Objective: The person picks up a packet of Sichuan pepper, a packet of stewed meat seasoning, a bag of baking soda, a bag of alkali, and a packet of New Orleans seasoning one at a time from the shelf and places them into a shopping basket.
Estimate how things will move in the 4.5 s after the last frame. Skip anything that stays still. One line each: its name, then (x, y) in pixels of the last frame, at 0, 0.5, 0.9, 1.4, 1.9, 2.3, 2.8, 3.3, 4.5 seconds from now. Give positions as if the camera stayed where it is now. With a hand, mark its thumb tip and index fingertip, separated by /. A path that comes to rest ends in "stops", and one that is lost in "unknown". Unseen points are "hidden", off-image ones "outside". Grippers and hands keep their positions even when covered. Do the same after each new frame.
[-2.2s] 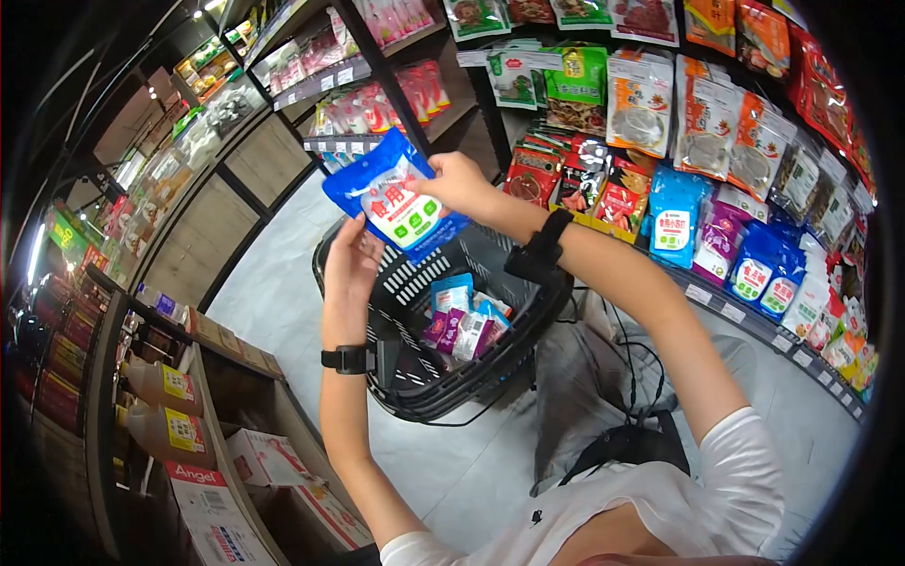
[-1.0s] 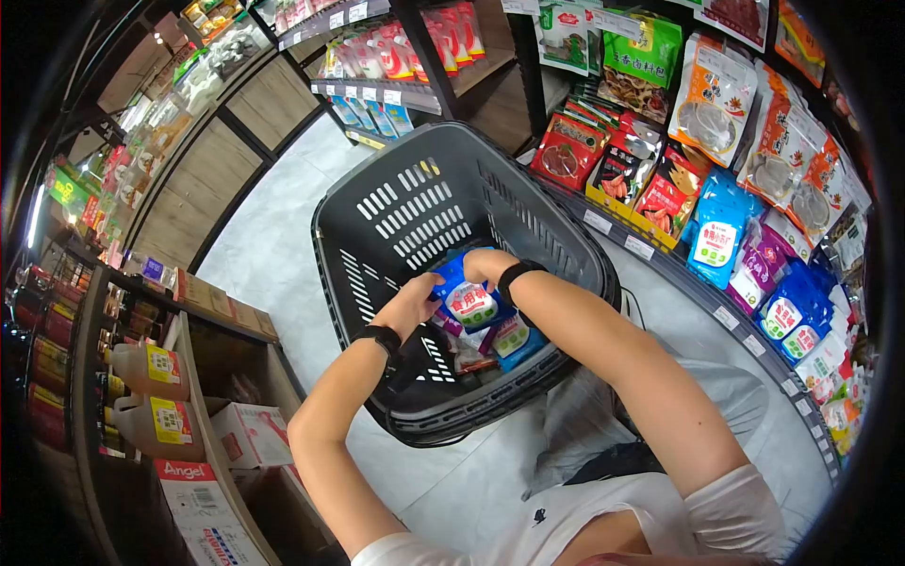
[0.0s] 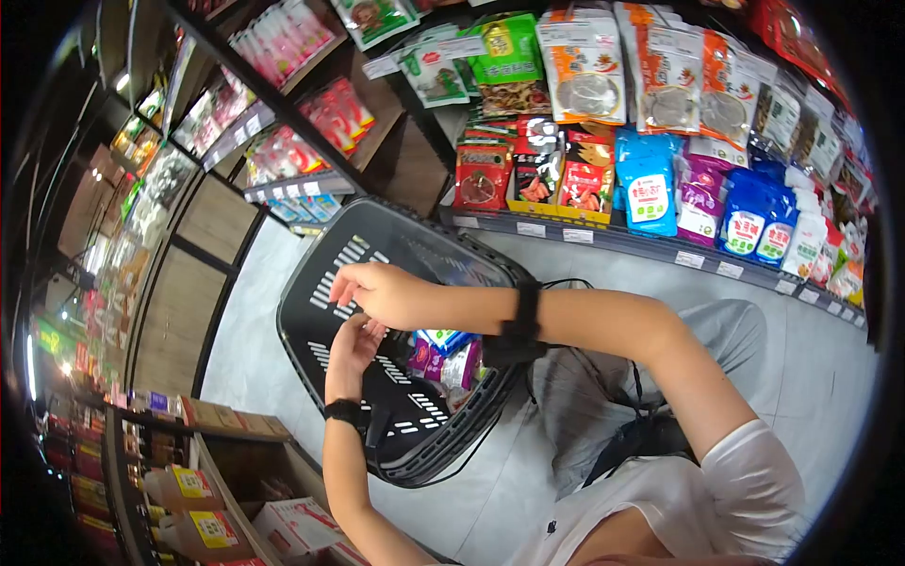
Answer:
light blue bag of baking soda: (648, 190) (648, 190) (648, 190) (648, 190) (648, 190) (648, 190) (648, 192) (651, 190) (686, 258)
left hand: (365, 314)/(370, 311) (334, 344)/(338, 334) (694, 317)/(705, 303) (724, 314)/(731, 305) (674, 312)/(679, 304) (676, 245)/(676, 239) (633, 206)/(622, 199) (645, 210)/(625, 194) (681, 253)/(672, 250)
right hand: (365, 296)/(343, 296) (776, 233)/(769, 227) (808, 299)/(806, 294) (805, 348)/(804, 343) (771, 284)/(769, 278) (712, 224)/(707, 219) (669, 201)/(670, 199) (669, 213)/(678, 204) (712, 255)/(707, 265)

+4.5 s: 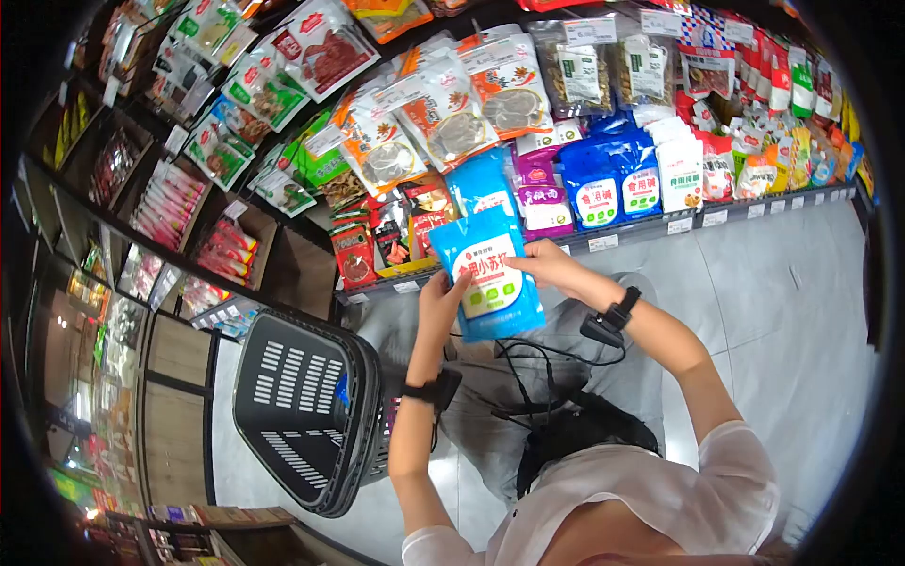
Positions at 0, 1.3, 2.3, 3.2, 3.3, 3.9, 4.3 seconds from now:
light blue bag of baking soda: (486, 276) (291, 379) (345, 408) (358, 403) hidden hidden hidden
left hand: (468, 278)/(465, 277) (277, 379)/(286, 378) (337, 397)/(343, 397) (322, 380)/(324, 374) (312, 375)/(314, 369) (302, 430)/(306, 416) (551, 368)/(553, 365)
right hand: (506, 263)/(512, 272) (283, 363)/(289, 360) (320, 366)/(326, 364) (259, 344)/(262, 351) (263, 325)/(264, 332) (718, 297)/(714, 296) (687, 272)/(682, 269)

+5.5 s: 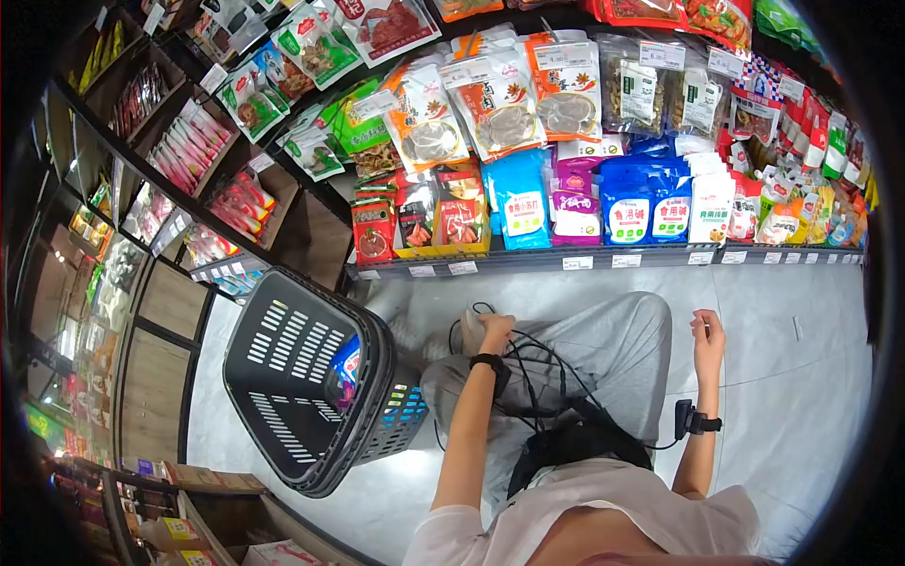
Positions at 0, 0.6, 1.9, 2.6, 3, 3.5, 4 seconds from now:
left hand: (511, 315)/(504, 324) (464, 315)/(465, 319) stops
right hand: (700, 318)/(696, 315) (637, 258)/(635, 260) (616, 292)/(621, 291) stops

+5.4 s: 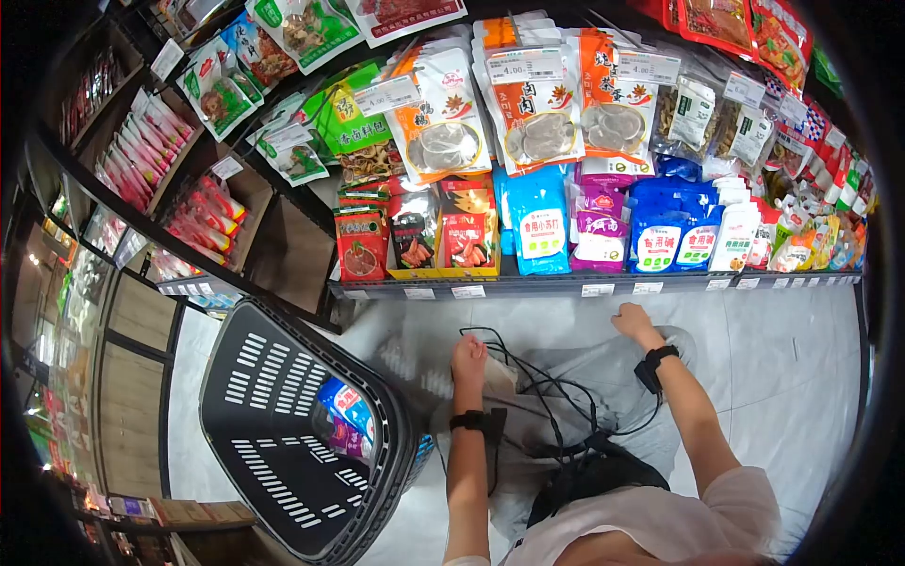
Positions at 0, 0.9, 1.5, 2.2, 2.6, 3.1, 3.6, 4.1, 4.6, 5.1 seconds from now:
red New Orleans seasoning packet: (467, 239) (463, 232) (464, 233) (491, 255) (561, 306) (560, 332) (141, 467) (157, 401) (233, 411) (306, 431)
left hand: (466, 335)/(469, 336) (459, 251)/(453, 245) (464, 248)/(459, 246) (494, 285)/(449, 258) (557, 330)/(555, 317) (551, 358)/(546, 337) (198, 434)/(198, 405) (178, 406)/(178, 390) (245, 413)/(244, 406) (293, 436)/(292, 429)
right hand: (613, 317)/(620, 318) (485, 216)/(487, 198) (491, 208)/(489, 206) (535, 219)/(534, 218) (589, 261)/(577, 252) (595, 338)/(586, 327) (170, 412)/(142, 353) (174, 375)/(171, 361) (259, 392)/(262, 384) (331, 405)/(339, 391)

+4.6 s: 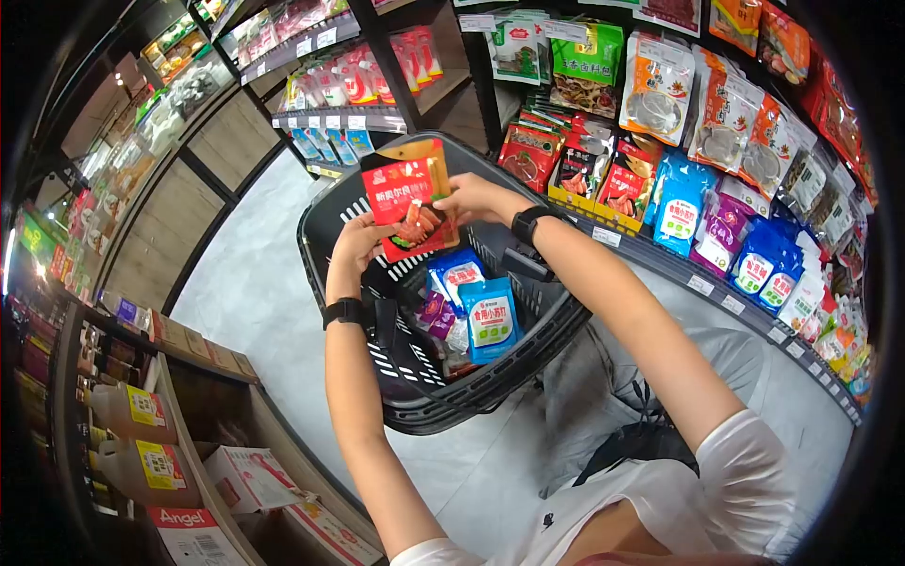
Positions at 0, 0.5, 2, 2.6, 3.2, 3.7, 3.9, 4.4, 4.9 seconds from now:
red New Orleans seasoning packet: (410, 201) (458, 268) (508, 308) stops
black New Orleans seasoning packet: (578, 168) (578, 168) (578, 168) (578, 168) (578, 168) (583, 156) (580, 158) (578, 167) (668, 174)
left hand: (396, 223)/(395, 217) (429, 272)/(421, 270) (393, 210)/(397, 217) (711, 364)/(701, 364) (642, 185)/(635, 190) (600, 163)/(596, 164) (592, 161)/(589, 163) (580, 167)/(564, 151) (685, 176)/(676, 166)
right hand: (435, 204)/(435, 202) (482, 259)/(488, 254) (409, 199)/(398, 189) (720, 282)/(717, 258) (692, 216)/(688, 207) (613, 155)/(612, 143) (607, 156)/(610, 141) (610, 159)/(609, 158) (711, 144)/(706, 142)

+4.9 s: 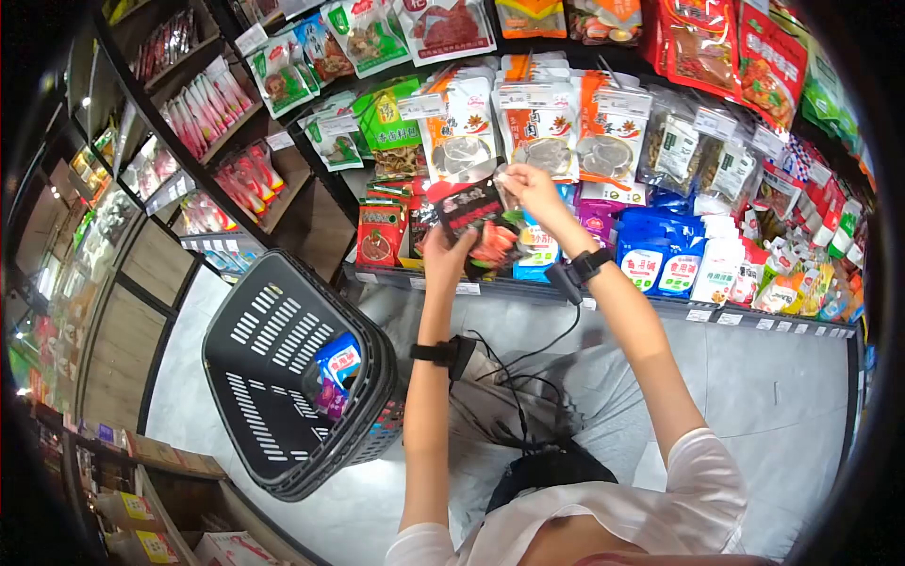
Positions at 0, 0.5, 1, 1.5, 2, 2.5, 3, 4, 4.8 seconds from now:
black New Orleans seasoning packet: (477, 224) (498, 220) (247, 245) (189, 288) (249, 338) (310, 372) (329, 377) (359, 393) hidden
left hand: (470, 231)/(460, 223) (494, 243)/(486, 231) (261, 303)/(263, 292) (202, 321)/(204, 322) (243, 353)/(246, 356) (290, 391)/(293, 391) (301, 376)/(304, 383) (295, 377)/(298, 381) (224, 371)/(226, 367)
right hand: (501, 179)/(499, 177) (539, 251)/(529, 232) (270, 287)/(268, 260) (215, 306)/(216, 288) (261, 350)/(266, 339) (328, 364)/(331, 357) (329, 358)/(349, 351) (250, 296)/(252, 290) (710, 371)/(706, 364)

